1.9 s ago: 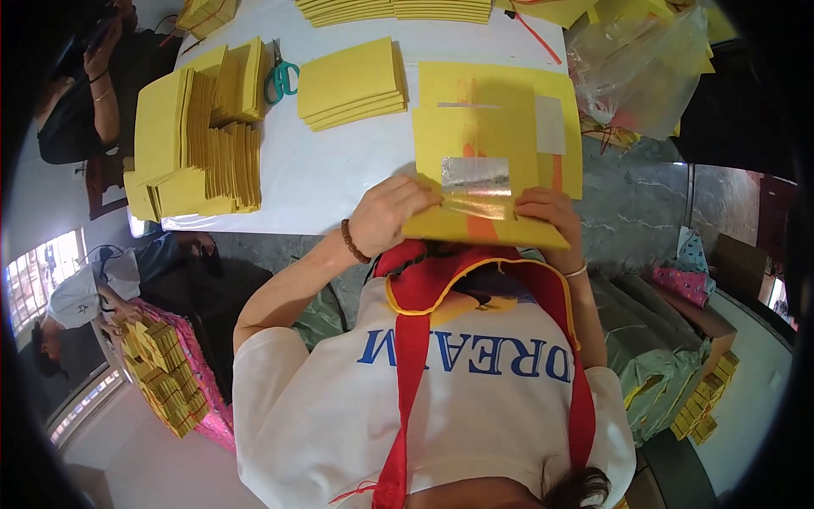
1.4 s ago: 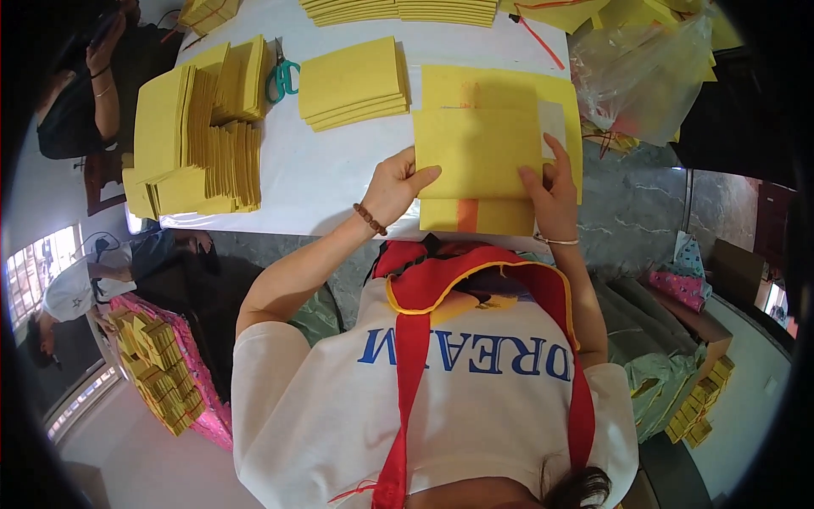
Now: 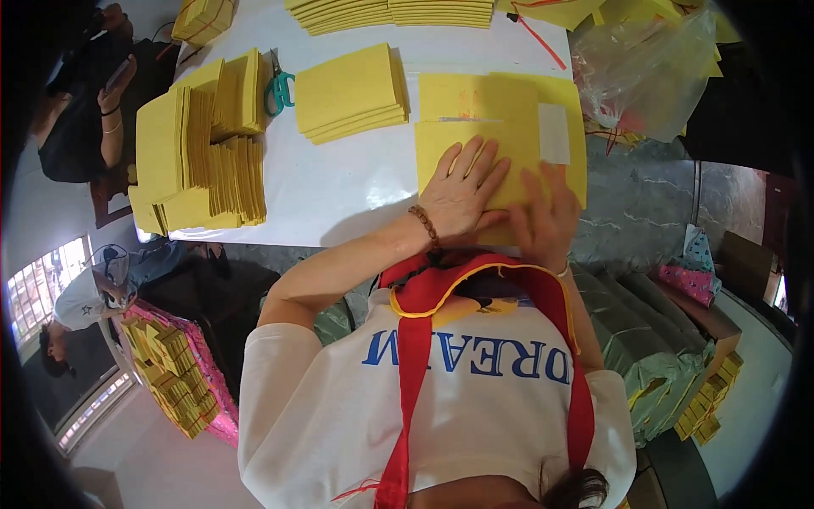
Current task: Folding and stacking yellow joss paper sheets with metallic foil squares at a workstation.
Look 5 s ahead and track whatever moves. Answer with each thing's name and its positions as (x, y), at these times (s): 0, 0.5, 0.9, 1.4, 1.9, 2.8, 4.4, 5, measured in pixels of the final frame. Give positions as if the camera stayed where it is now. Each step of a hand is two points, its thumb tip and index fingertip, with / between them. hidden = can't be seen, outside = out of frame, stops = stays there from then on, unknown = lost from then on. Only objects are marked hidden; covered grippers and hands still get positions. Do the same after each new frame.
bunch of yellow joss paper sheets: (478, 163) (480, 165) (481, 162) (356, 79) (351, 81) (344, 79) stops
bunch of yellow joss paper sheets: hidden hidden hidden (478, 159) (478, 159) (478, 159) (480, 188) (479, 179)
left hand: (500, 214)/(504, 162) (470, 211)/(486, 177) (473, 199)/(496, 165) (342, 106)/(356, 82) (351, 127)/(353, 87) (392, 130)/(398, 119) (454, 203)/(455, 207) (458, 191)/(458, 197)
right hand: (507, 208)/(520, 174) (484, 235)/(496, 192) (570, 198)/(556, 174) (529, 219)/(514, 199) (331, 499)/(315, 494) (287, 504)/(269, 505) (517, 218)/(527, 171) (516, 215)/(532, 166)

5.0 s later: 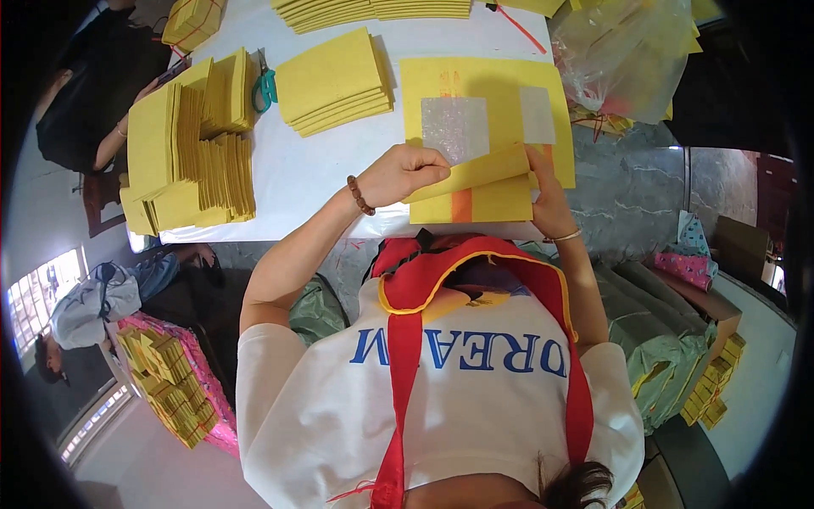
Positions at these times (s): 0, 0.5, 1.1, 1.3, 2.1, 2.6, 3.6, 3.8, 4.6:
bunch of yellow joss paper sheets: (464, 163) (465, 159) (465, 154) (463, 172) (469, 141) (467, 140) (468, 140) (465, 136) (338, 73)
left hand: (444, 172)/(444, 180) (445, 163)/(446, 169) (399, 187)/(432, 170) (407, 195)/(423, 183) (425, 153)/(408, 158) (425, 141)/(407, 117) (463, 186)/(479, 155) (463, 182)/(482, 153) (341, 112)/(340, 83)
right hand: (504, 195)/(516, 145) (513, 187)/(516, 149) (528, 199)/(527, 192) (520, 215)/(519, 207) (508, 159)/(514, 135) (507, 158)/(514, 135) (474, 212)/(484, 166) (514, 189)/(509, 158) (364, 71)/(378, 48)

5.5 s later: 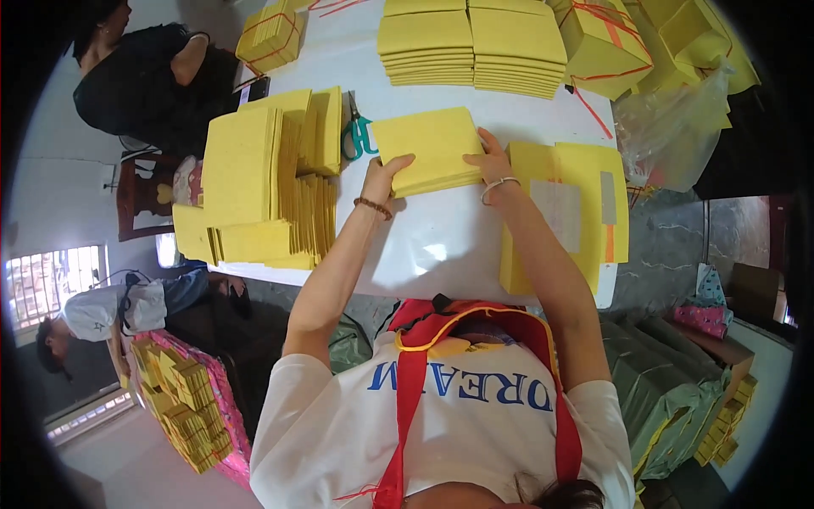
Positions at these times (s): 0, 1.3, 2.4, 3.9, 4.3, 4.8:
small stack of folded yellow joss paper: (429, 151) (421, 131) (437, 118) (434, 103) stops
left hand: (412, 158)/(408, 153) (428, 176)/(402, 133) (424, 120)/(426, 115) (447, 159)/(449, 157) (484, 198)/(494, 190) (489, 212)/(499, 199)
right hand: (461, 157)/(481, 127) (472, 171)/(464, 137) (613, 197)/(611, 180) (599, 223)/(589, 206) (591, 216)/(567, 215) (587, 223)/(568, 215)

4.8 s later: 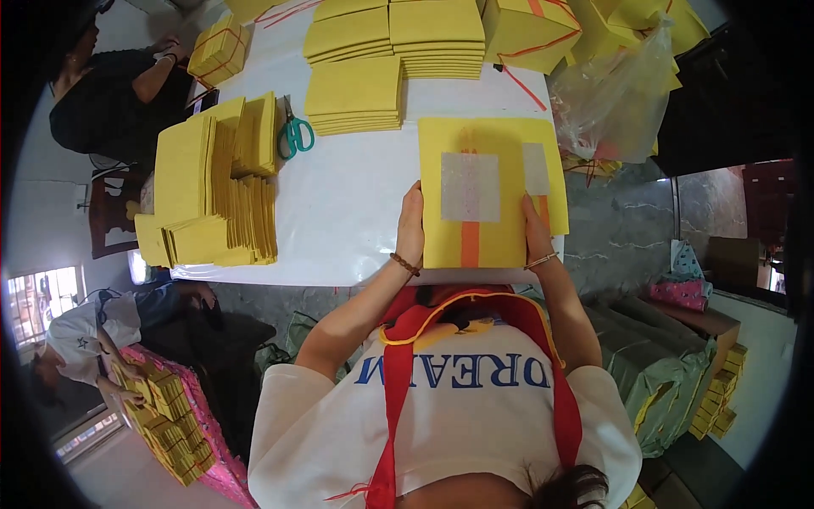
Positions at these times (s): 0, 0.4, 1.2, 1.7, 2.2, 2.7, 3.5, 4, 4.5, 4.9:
bunch of yellow joss paper sheets: hidden hidden hidden hidden hidden hidden (477, 187) (477, 194) (479, 202) (477, 207)
left hand: (415, 192)/(428, 180) (413, 194)/(424, 182) (415, 190)/(427, 186) (415, 190)/(427, 187) (422, 213)/(413, 192) (418, 193)/(438, 185) (449, 265)/(459, 250) (443, 235)/(440, 236) (442, 228)/(441, 233) (436, 231)/(439, 235)
right hand: (524, 195)/(506, 190) (521, 193)/(509, 184) (518, 202)/(520, 187) (525, 202)/(527, 184) (518, 213)/(527, 178) (528, 193)/(519, 180) (528, 214)/(513, 215) (541, 224)/(517, 202) (514, 235)/(515, 202) (510, 246)/(511, 200)

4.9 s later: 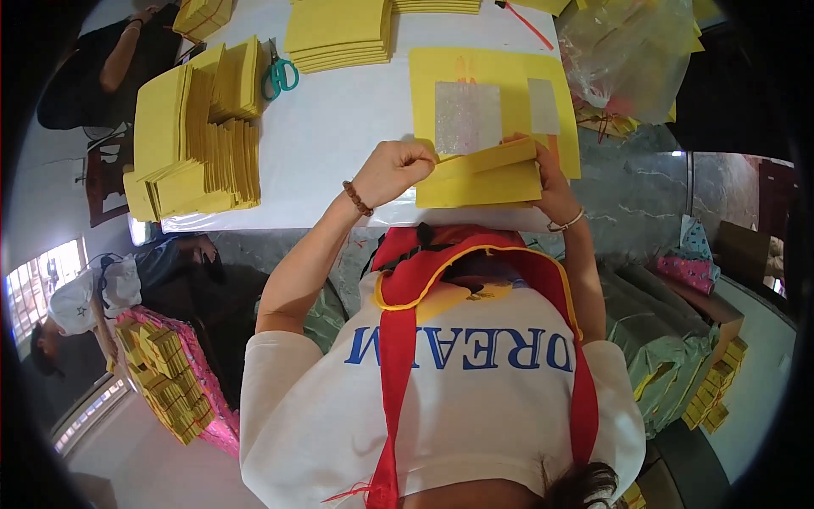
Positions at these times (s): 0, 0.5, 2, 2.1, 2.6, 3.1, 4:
left hand: (426, 166)/(430, 171) (454, 166)/(449, 156) (446, 172)/(450, 158) (446, 165)/(448, 149) (449, 204)/(468, 180) (448, 212)/(463, 178) (447, 175)/(448, 171)
right hand: (510, 188)/(513, 138) (520, 159)/(522, 138) (515, 169)/(516, 150) (518, 164)/(517, 148) (523, 164)/(518, 149) (521, 160)/(517, 142) (533, 155)/(525, 145)

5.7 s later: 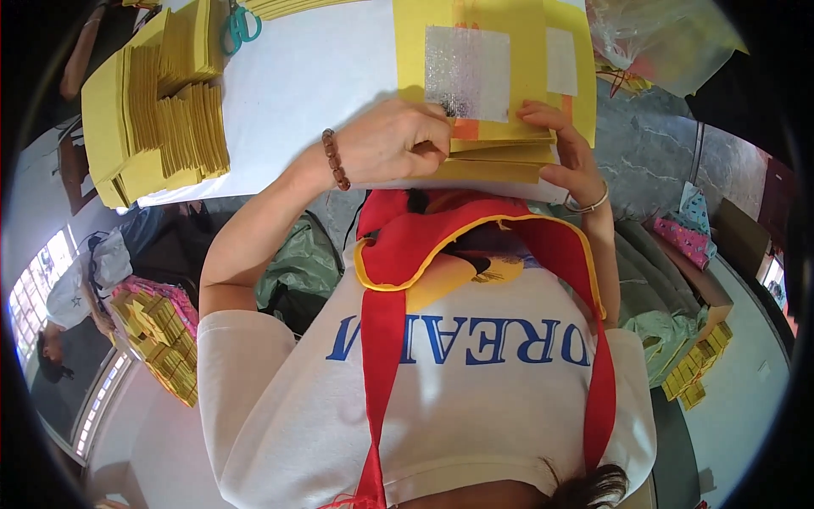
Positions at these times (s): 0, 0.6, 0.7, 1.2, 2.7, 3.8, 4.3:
bunch of yellow joss paper sheets: (473, 95) (471, 91) (472, 87) (473, 80) (477, 72) (469, 49) (467, 50)
left hand: (427, 155)/(433, 150) (427, 156)/(433, 149) (430, 159)/(438, 144) (408, 108)/(430, 79) (422, 94)/(421, 86) (403, 55)/(394, 45) (482, 97)/(486, 48)
right hand: (538, 172)/(525, 119) (530, 160)/(519, 123) (528, 147)/(521, 124) (527, 151)/(526, 126) (533, 109)/(550, 80) (521, 89)/(528, 64) (522, 93)/(530, 65)

